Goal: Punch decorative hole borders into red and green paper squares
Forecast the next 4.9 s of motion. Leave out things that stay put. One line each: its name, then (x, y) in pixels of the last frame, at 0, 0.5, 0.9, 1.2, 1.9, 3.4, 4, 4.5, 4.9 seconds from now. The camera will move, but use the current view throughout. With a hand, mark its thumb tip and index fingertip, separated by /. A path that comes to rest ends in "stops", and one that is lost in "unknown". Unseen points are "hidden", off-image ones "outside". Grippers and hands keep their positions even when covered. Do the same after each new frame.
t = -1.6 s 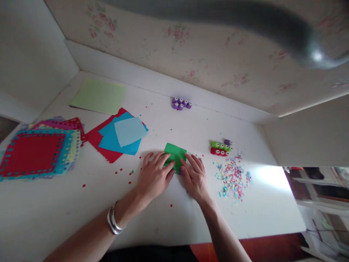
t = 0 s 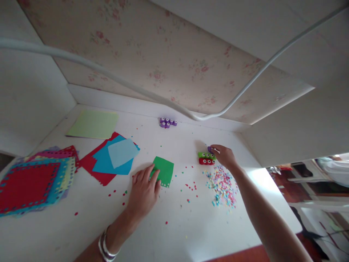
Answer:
green paper square: (162, 171) (162, 171) (159, 173) (154, 173) (157, 172) (155, 172) (156, 174) (157, 175) (158, 177)
small purple craft punch: (167, 125) (167, 125) (167, 125) (170, 131) (173, 170) (171, 175) (170, 177) (169, 181) (168, 180)
left hand: (158, 180)/(160, 171) (158, 177)/(158, 169) (153, 175)/(154, 164) (148, 176)/(148, 159) (158, 173)/(154, 170) (156, 173)/(154, 170) (158, 174)/(155, 170) (158, 178)/(152, 161) (159, 185)/(162, 174)
right hand: (212, 149)/(209, 148) (210, 146)/(206, 145) (172, 132)/(168, 124) (171, 131)/(166, 128) (174, 173)/(174, 167) (170, 178)/(169, 173) (169, 180)/(168, 175) (171, 177)/(167, 174) (170, 178)/(166, 179)

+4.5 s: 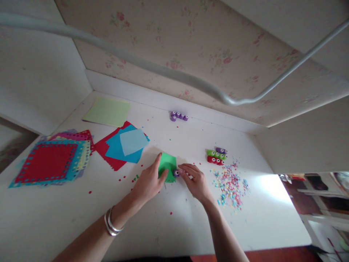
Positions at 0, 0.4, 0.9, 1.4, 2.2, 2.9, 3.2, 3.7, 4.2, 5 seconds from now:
small purple craft punch: (177, 174) (176, 173) (175, 176) (175, 177) (175, 176) (178, 174) (186, 179) (199, 172) (217, 148) (214, 148)
left hand: (167, 170)/(162, 153) (167, 176)/(170, 166) (168, 175)/(170, 166) (168, 176)/(171, 167) (168, 176)/(171, 168) (168, 175)/(171, 167) (167, 175)/(170, 166) (166, 174)/(169, 166) (166, 174)/(170, 166) (158, 168)/(160, 153)
right hand: (180, 171)/(176, 168) (179, 171)/(175, 172) (179, 174)/(174, 175) (178, 174)/(174, 174) (178, 171)/(173, 165) (178, 173)/(174, 165) (190, 177)/(188, 169) (204, 173)/(201, 168) (219, 148)/(215, 148) (177, 122)/(171, 117)

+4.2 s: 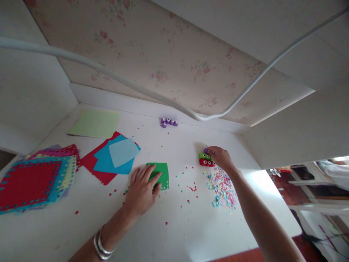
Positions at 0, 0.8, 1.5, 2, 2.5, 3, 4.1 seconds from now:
small purple craft punch: (164, 125) (164, 127) (172, 168) (170, 175) (169, 181) (167, 184) (166, 185)
left hand: (159, 183)/(162, 174) (150, 177)/(152, 162) (153, 170)/(152, 169) (154, 172)/(153, 171) (157, 175)/(158, 170) (159, 179)/(155, 161) (158, 185)/(161, 175)
right hand: (208, 151)/(205, 151) (167, 129)/(161, 124) (174, 171)/(174, 166) (171, 179)/(171, 174) (168, 185)/(165, 181) (171, 183)/(167, 180) (168, 182)/(162, 181)

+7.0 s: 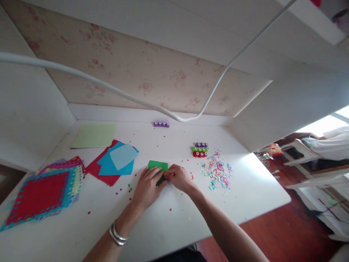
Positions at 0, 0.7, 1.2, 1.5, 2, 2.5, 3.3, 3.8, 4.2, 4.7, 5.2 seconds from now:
green paper square: (158, 172) (157, 172) (158, 169) (158, 169) (158, 167) (159, 167) (159, 162) (153, 163) stops
small purple craft punch: (166, 178) (168, 178) (166, 176) (167, 177) (167, 176) (169, 171) (170, 167) (164, 170) stops
left hand: (165, 181)/(165, 172) (168, 178)/(172, 168) (165, 179)/(166, 171) (162, 177)/(165, 170) (160, 174)/(162, 172) (156, 169)/(158, 166) (159, 171)/(160, 175) (165, 171)/(166, 166) (162, 172)/(163, 166) stops
right hand: (167, 174)/(164, 179) (169, 174)/(165, 180) (171, 166)/(169, 173) (173, 174)/(168, 173) (168, 182)/(167, 173) (169, 174)/(169, 172) (171, 171)/(169, 166) (166, 175)/(165, 168) (167, 174)/(165, 165) (167, 174)/(163, 169) (166, 174)/(164, 166)

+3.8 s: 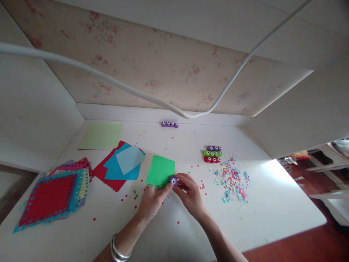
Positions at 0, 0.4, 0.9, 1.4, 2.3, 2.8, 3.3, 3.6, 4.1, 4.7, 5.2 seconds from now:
small purple craft punch: (172, 180) (171, 178) (171, 178) (172, 179) (172, 179) (179, 179) (220, 143) (204, 145) stops
small purple craft punch: (176, 125) (176, 125) (176, 125) (176, 125) (176, 125) (176, 125) (176, 125) (176, 125) (176, 125) (181, 132) (174, 174)
left hand: (173, 182)/(174, 175) (170, 182)/(171, 175) (169, 182)/(170, 177) (170, 182)/(170, 176) (167, 180)/(168, 192) (163, 174)/(164, 176) (167, 178)/(166, 180) (168, 179)/(166, 179) (165, 178)/(164, 179) (159, 175)/(160, 182) (161, 174)/(162, 179)
right hand: (174, 186)/(173, 177) (175, 186)/(173, 174) (175, 186)/(171, 178) (174, 186)/(172, 175) (175, 185)/(172, 178) (182, 183)/(180, 177) (222, 144)/(222, 142) (208, 145)/(203, 145) (202, 139)/(194, 136) (182, 133)/(180, 132) (175, 179)/(175, 173)

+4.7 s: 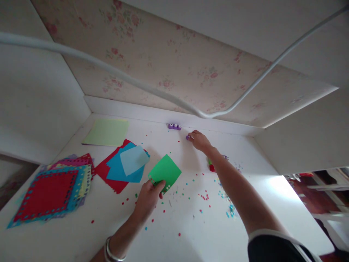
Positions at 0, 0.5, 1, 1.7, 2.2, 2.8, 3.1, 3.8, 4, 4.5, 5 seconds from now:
green paper square: (165, 173) (165, 174) (166, 176) (167, 178) (172, 184) (173, 194) (171, 192) (170, 191) (172, 187) (172, 191) (172, 190)
small purple craft punch: (189, 137) (180, 185) (179, 185) (180, 187) (181, 189) (185, 189) stops
left hand: (164, 181)/(163, 189) (167, 182)/(167, 186) (168, 183)/(168, 193) (168, 186)/(166, 198) (180, 201)/(169, 210) (170, 194)/(168, 179) (170, 194)/(173, 184) (171, 199)/(173, 180) (172, 196)/(171, 175) (176, 201)/(171, 178) (176, 201)/(170, 177)
right hand: (189, 138)/(187, 137) (181, 189)/(181, 182) (180, 189)/(180, 181) (179, 190)/(179, 183) (182, 191)/(179, 184) (188, 191)/(184, 183) stops

